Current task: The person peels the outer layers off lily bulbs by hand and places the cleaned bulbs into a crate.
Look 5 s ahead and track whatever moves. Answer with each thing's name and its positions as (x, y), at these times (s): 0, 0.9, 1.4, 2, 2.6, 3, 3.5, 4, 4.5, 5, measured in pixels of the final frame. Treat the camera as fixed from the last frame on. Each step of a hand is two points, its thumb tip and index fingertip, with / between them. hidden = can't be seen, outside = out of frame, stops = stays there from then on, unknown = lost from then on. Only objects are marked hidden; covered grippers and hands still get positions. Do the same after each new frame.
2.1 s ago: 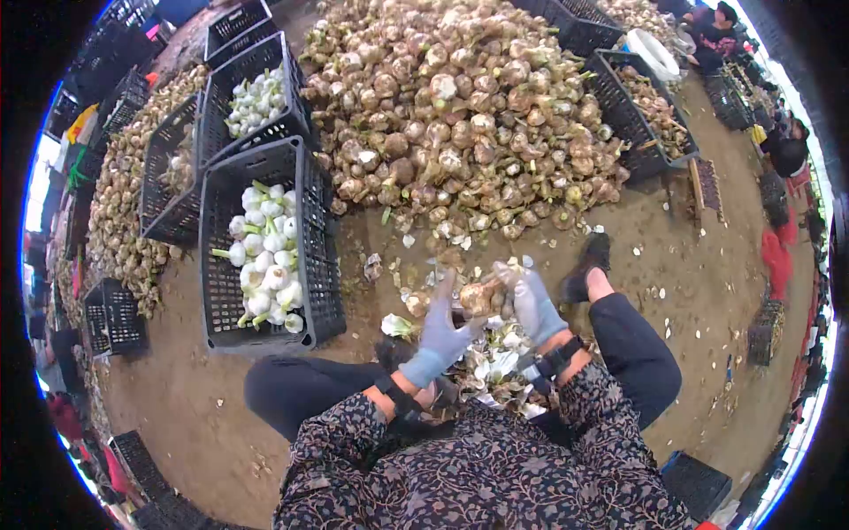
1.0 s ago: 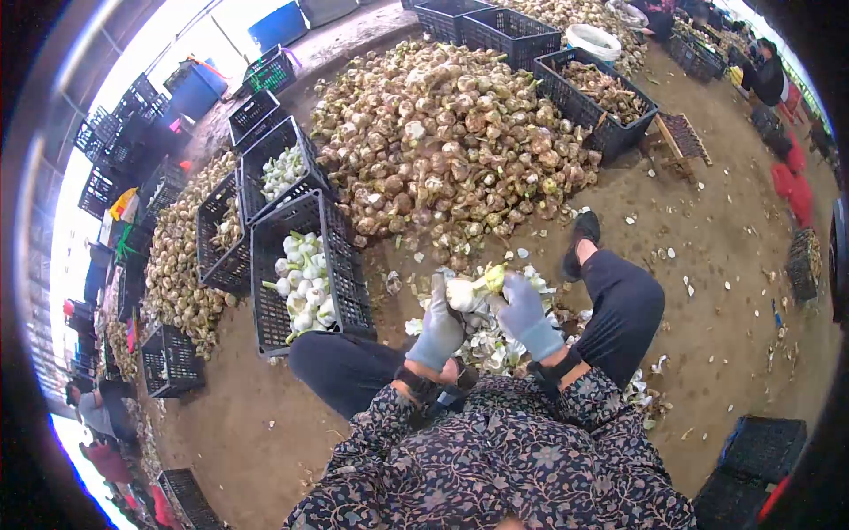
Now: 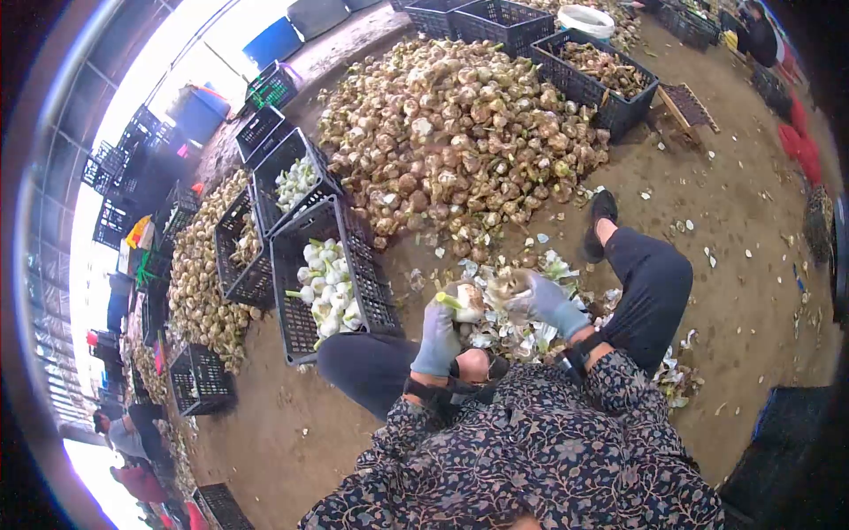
white bulb with long green stem: (467, 303) (483, 312) (496, 294) (495, 275) hidden hidden hidden hidden hidden hidden
round bulb with brown outer skin: hidden hidden hidden hidden hidden (463, 276) (499, 284) (504, 294) (484, 291) (481, 290)
left hand: (448, 293)/(469, 289) (467, 295)/(478, 279) (477, 285)/(485, 280) (500, 318)/(502, 316) (508, 329)/(505, 335) (478, 289)/(458, 272) (503, 292)/(496, 273) (509, 296)/(502, 278) (490, 292)/(481, 269) (487, 295)/(473, 272)
right hand: (507, 307)/(519, 282) (496, 292)/(498, 284) (500, 307)/(494, 275) (503, 260)/(493, 255) (448, 296)/(448, 287) (470, 268)/(474, 267) (525, 264)/(515, 262) (517, 285)/(505, 285) (501, 281)/(492, 276) (507, 291)/(501, 284)

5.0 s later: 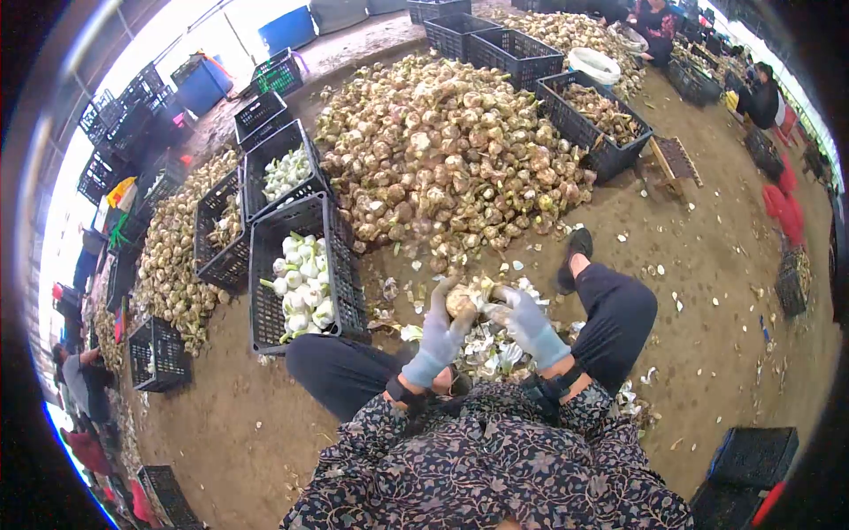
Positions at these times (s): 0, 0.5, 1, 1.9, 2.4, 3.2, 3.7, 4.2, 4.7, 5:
round bulb with brown outer skin: (462, 302) (468, 290) (453, 318) (465, 307) (487, 293) (333, 231) hidden hidden hidden hidden
bulb with short green stem: hidden hidden hidden hidden hidden hidden hidden (440, 275) (471, 290) (489, 298)
left hand: (468, 307)/(456, 284) (429, 286)/(453, 280) (437, 310)/(462, 298) (451, 298)/(456, 297) (463, 314)/(463, 316) (483, 351)/(487, 338) (470, 321)/(468, 312) (454, 286)/(433, 260) (480, 294)/(472, 273) (500, 305)/(485, 276)
right hand: (486, 306)/(481, 299) (474, 309)/(483, 303) (499, 301)/(483, 295) (466, 321)/(462, 291) (508, 278)/(492, 271) (356, 203)/(357, 207) (446, 268)/(458, 261) (442, 256)/(442, 257) (496, 281)/(489, 279) (502, 285)/(498, 282)

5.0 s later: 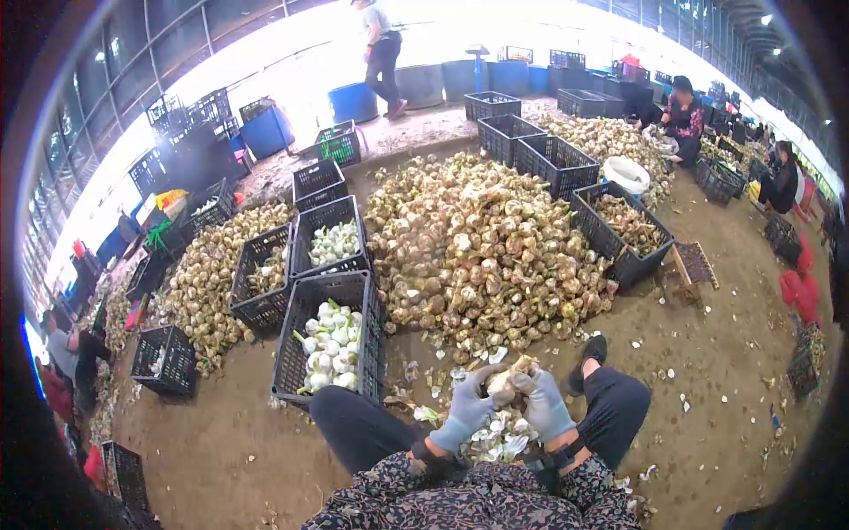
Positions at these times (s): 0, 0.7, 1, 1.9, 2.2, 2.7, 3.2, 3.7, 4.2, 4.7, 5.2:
bulb with short green stem: (503, 386) (498, 374) (485, 380) (473, 377) (484, 376) (489, 379) (495, 367) (483, 376) (478, 399) stops
left hand: (511, 393)/(502, 368) (474, 361)/(501, 368) (492, 373)/(484, 357) (463, 373)/(477, 364) (490, 381)/(482, 359) (497, 385)/(487, 365) (501, 373)/(498, 358) (486, 381)/(482, 363) (472, 406)/(481, 385) (479, 401)/(475, 374) (477, 403)/(484, 382)
right hand: (515, 376)/(512, 374) (522, 376)/(522, 368) (495, 401)/(497, 385) (506, 379)/(506, 373) (495, 373)/(496, 358) (500, 381)/(494, 371) (511, 369)/(508, 361) (492, 384)/(493, 365) (497, 395)/(489, 388) (495, 389)/(489, 381) (499, 388)/(498, 382)

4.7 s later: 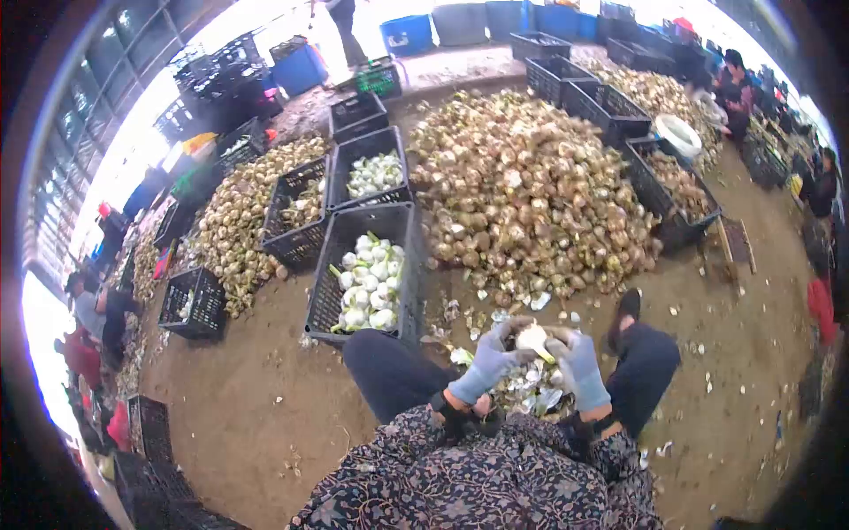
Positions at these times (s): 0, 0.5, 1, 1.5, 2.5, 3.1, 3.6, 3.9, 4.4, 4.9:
bulb with short green stem: (532, 341) (533, 345) (516, 341) (496, 323) (478, 321) (505, 328) (511, 343) (444, 304) hidden hidden
left hand: (533, 353)/(529, 321) (529, 353)/(536, 331) (513, 324)/(524, 313) (477, 312)/(508, 316) (466, 314)/(495, 312) (490, 315)/(513, 321) (494, 329)/(514, 333) (427, 293)/(448, 295) (364, 150)/(363, 150) (538, 326)/(539, 318)
right hand: (550, 340)/(543, 331) (549, 339)/(549, 332) (575, 328)/(567, 326) (522, 342)/(531, 333) (567, 324)/(574, 312) (508, 328)/(514, 318) (524, 341)/(523, 327) (576, 261)/(568, 258) (610, 237)/(601, 235) (646, 227)/(637, 226)

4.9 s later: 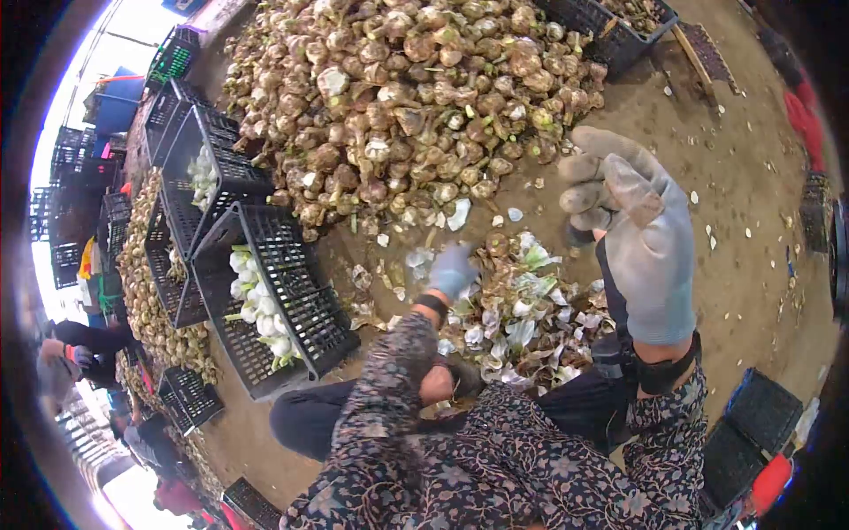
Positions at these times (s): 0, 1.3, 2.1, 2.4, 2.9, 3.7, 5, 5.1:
small pale bulb: hidden (439, 427) (433, 429) (427, 418) (438, 403) (426, 373) (408, 386) (417, 382)
left hand: (467, 264)/(465, 249) (446, 435)/(439, 394) (434, 451)/(436, 391) (414, 439)/(426, 391) (443, 424)/(432, 383) (416, 390)/(433, 368) (412, 405)/(424, 356) (412, 400)/(427, 352)
right hand: (619, 157)/(586, 139) (446, 432)/(448, 417) (455, 436)/(444, 406) (458, 421)/(442, 401) (460, 403)/(458, 390) (459, 378)/(458, 367) (448, 390)/(459, 345) (430, 400)/(438, 359)

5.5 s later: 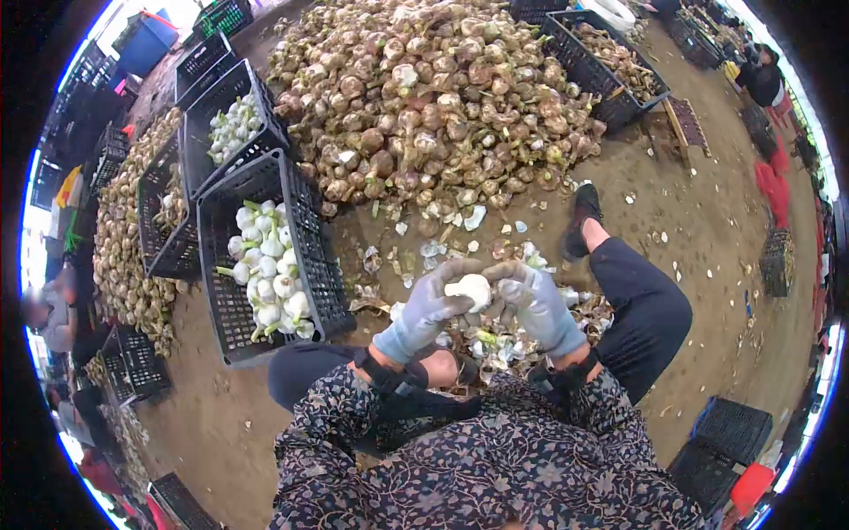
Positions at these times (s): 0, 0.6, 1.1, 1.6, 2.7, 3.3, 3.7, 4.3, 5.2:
small pale bulb: (472, 291) (480, 294) (475, 281) (475, 280) (474, 276) (464, 277) (443, 270) (486, 264) (447, 240)
left hand: (472, 301)/(479, 272) (473, 298)/(479, 275) (480, 298)/(480, 266) (479, 289)/(477, 260) (464, 275)/(472, 260) (442, 269)/(467, 279) (428, 260)/(450, 255) (457, 255)/(489, 257) (416, 249)/(455, 234)
right hand: (499, 285)/(491, 282) (504, 260)/(506, 254) (483, 284)/(484, 265) (494, 282)/(491, 274) (497, 283)/(486, 275) (480, 291)/(467, 278) (535, 302)/(512, 285) (531, 298)/(529, 276) (471, 247)/(469, 228)

